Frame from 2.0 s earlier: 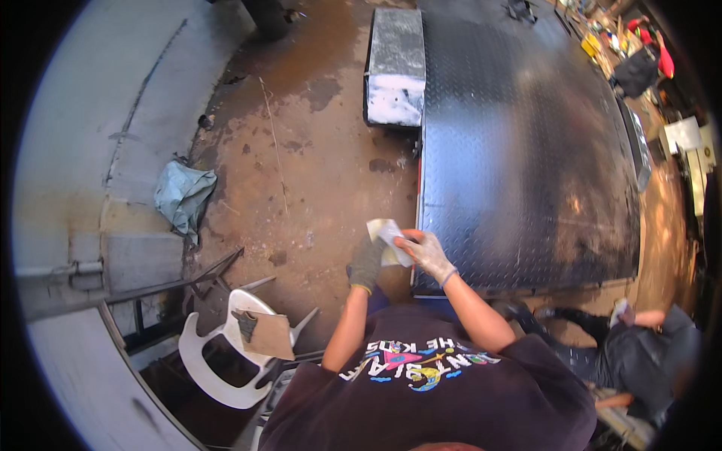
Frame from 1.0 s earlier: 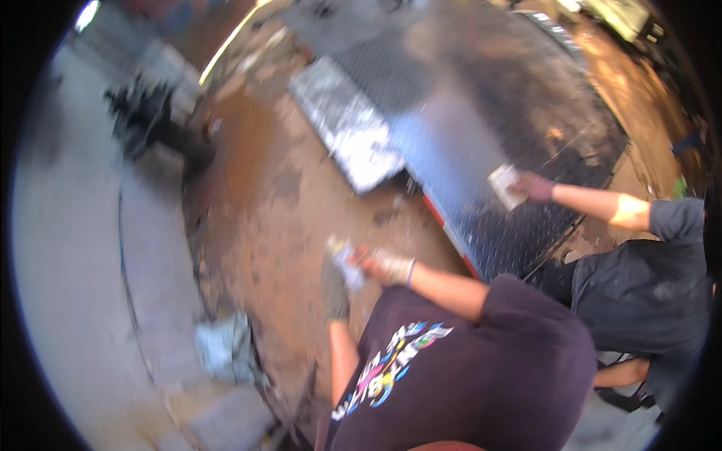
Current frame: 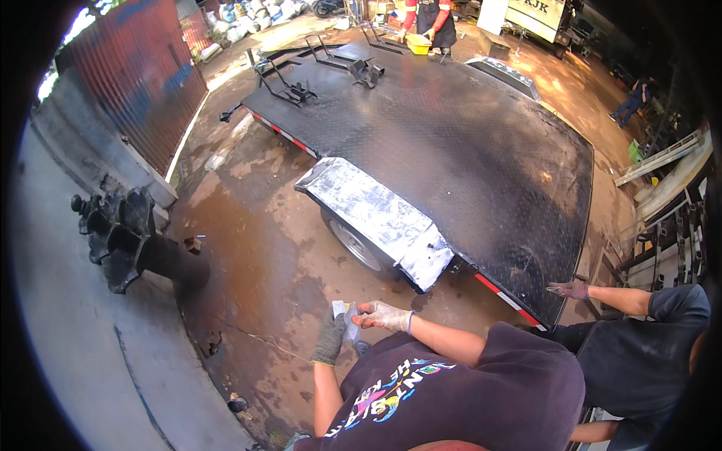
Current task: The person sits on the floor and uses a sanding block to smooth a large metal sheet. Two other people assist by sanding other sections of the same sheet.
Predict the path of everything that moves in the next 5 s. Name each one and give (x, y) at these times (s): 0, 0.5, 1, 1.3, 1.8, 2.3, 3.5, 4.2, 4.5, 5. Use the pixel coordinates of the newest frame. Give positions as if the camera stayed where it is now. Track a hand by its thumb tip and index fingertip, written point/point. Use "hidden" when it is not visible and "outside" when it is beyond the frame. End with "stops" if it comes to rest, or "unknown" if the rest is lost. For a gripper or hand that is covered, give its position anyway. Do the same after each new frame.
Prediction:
white sandpaper-wrapped sanding block: (346, 319) (358, 278) (355, 224) (364, 222) (357, 213) (353, 204) (384, 294) (386, 299) (380, 293) (349, 256)
left hand: (342, 315)/(344, 308) (339, 271)/(349, 273) (350, 216)/(350, 215) (360, 212)/(358, 218) (355, 204)/(355, 205) (351, 193)/(356, 196) (309, 223)/(300, 228) (314, 219)/(309, 224) (300, 215)/(296, 220) (291, 199)/(288, 201)
right hand: (360, 321)/(355, 318) (360, 274)/(359, 275) (364, 225)/(361, 223) (383, 217)/(381, 221) (376, 215)/(375, 217) (363, 212)/(372, 209) (375, 292)/(392, 294) (379, 294)/(394, 297) (373, 289)/(387, 292) (343, 249)/(358, 257)

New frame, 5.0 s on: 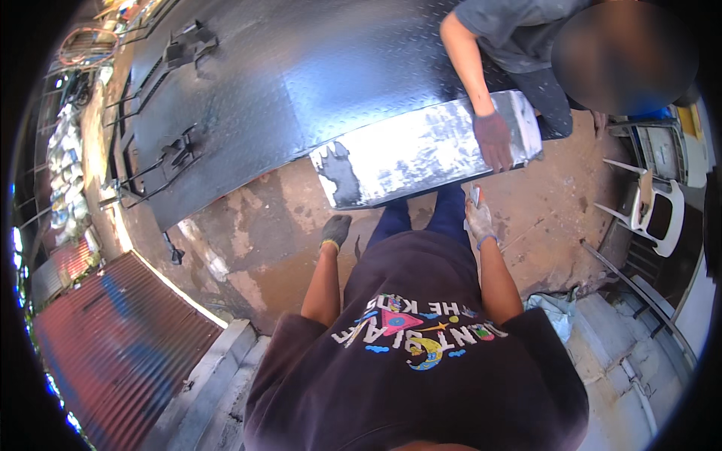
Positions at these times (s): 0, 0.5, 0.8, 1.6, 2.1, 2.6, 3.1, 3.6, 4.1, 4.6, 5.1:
white sandpaper-wrapped sanding block: (475, 196) (427, 224) (408, 251) (372, 185) hidden hidden hidden hidden hidden hidden (360, 164)
left hand: (347, 218)/(343, 219) (387, 140)/(378, 115) (392, 140)/(384, 109) (372, 104)/(378, 91) (385, 80)/(392, 63) (381, 75)/(388, 58) (385, 79)/(394, 61) (388, 76)/(395, 58) (392, 76)/(401, 59) (394, 74)/(402, 58) (403, 115)/(427, 111)
right hand: (467, 200)/(477, 186) (419, 226)/(434, 213) (401, 249)/(418, 244) (366, 182)/(389, 182) (438, 159)/(455, 171) (381, 130)/(399, 138) (403, 181)/(414, 197) (375, 166)/(379, 190) (361, 151)/(364, 178) (354, 140)/(360, 165) (361, 156)/(371, 177)

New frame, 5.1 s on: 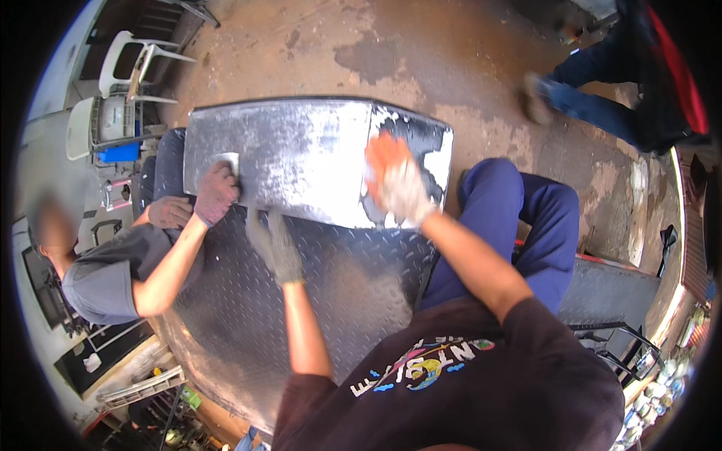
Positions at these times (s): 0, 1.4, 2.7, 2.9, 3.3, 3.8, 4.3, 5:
white sandpaper-wrapped sanding block: (373, 171) (438, 139) (403, 157) (436, 117) hidden hidden hidden (401, 195)
left hand: (278, 211)/(254, 202) (306, 155)/(296, 125) (308, 149)/(298, 121) (308, 148)/(299, 121) (312, 157)/(300, 127) stops
right hand: (365, 182)/(367, 146) (424, 152)/(447, 139) (396, 173)/(407, 138) (422, 123)/(442, 109) (375, 141)/(389, 109) (361, 217)/(366, 180) (363, 182)/(374, 149) (385, 209)/(411, 183)

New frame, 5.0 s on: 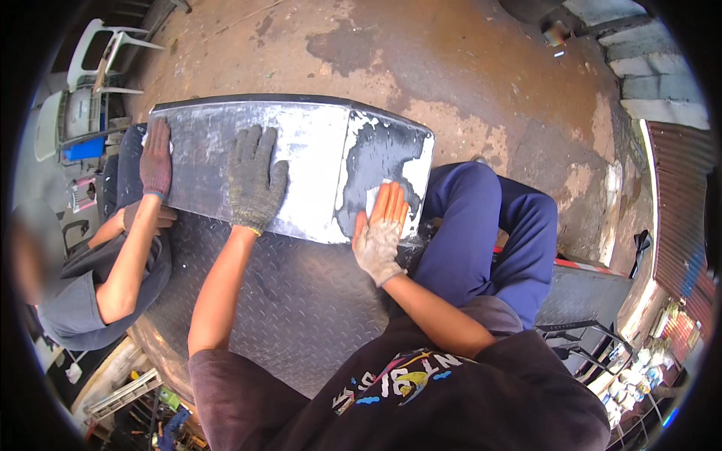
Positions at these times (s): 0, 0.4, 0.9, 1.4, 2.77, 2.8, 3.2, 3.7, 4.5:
white sandpaper-wrapped sanding block: (376, 198) (419, 142) (396, 173) hidden hidden hidden hidden hidden (373, 190)
left hand: (281, 161)/(269, 129) (284, 148)/(276, 117) (382, 199)/(382, 170) (396, 219)/(394, 192) (400, 217)/(402, 191) (402, 217)/(404, 191) (403, 225)/(400, 201) (408, 205)/(398, 185) (335, 222)/(319, 214)
right hand: (360, 214)/(387, 185) (398, 151)/(429, 140) (417, 170)/(387, 158) (558, 242)/(559, 242) (553, 249)/(553, 246) (552, 251)/(554, 248) (555, 256)/(551, 251) (560, 190)/(555, 159) (380, 204)/(371, 180)

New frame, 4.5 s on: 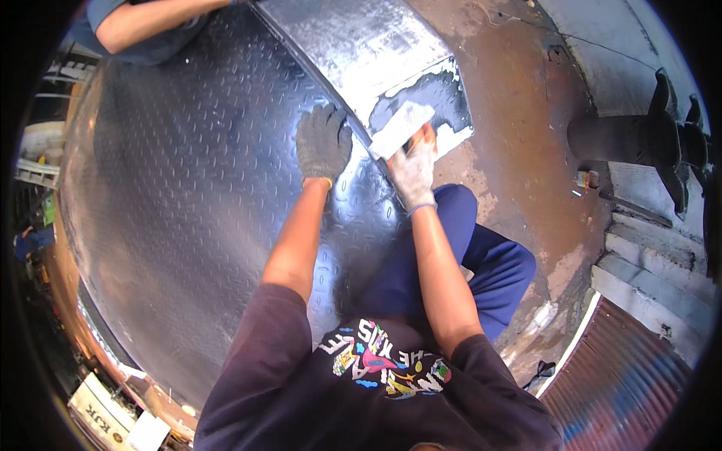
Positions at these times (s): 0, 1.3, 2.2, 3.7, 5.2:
white sandpaper-wrapped sanding block: (400, 130) (390, 102) hidden (403, 129) (452, 142)
right hand: (394, 144)/(407, 120) (375, 115)/(401, 83) (360, 138)/(368, 107) (391, 136)/(408, 114) (445, 142)/(466, 147)

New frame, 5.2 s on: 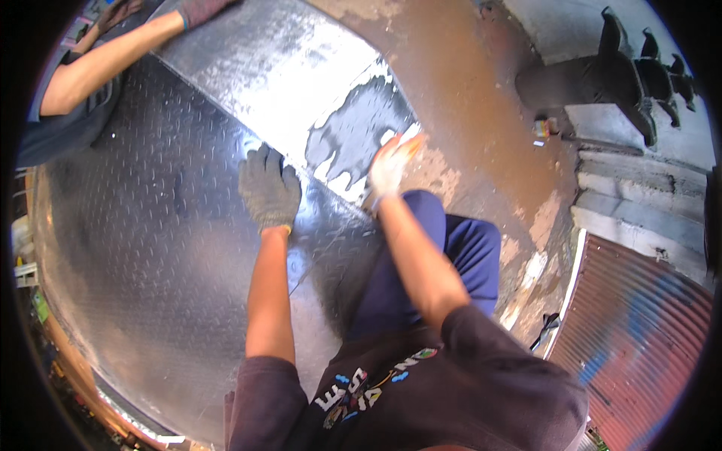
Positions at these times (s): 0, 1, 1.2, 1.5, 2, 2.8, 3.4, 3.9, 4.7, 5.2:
white sandpaper-wrapped sanding block: (397, 136) (391, 137) (401, 126) (373, 159) (363, 161) (369, 172) (383, 156) (382, 161) hidden hidden
right hand: (390, 140)/(413, 137) (382, 140)/(408, 138) (396, 121)/(421, 120) (346, 165)/(382, 151) (347, 166)/(375, 139) (356, 194)/(376, 149) (371, 182)/(398, 127) (365, 182)/(387, 142) (308, 145)/(308, 107) (285, 150)/(291, 101)

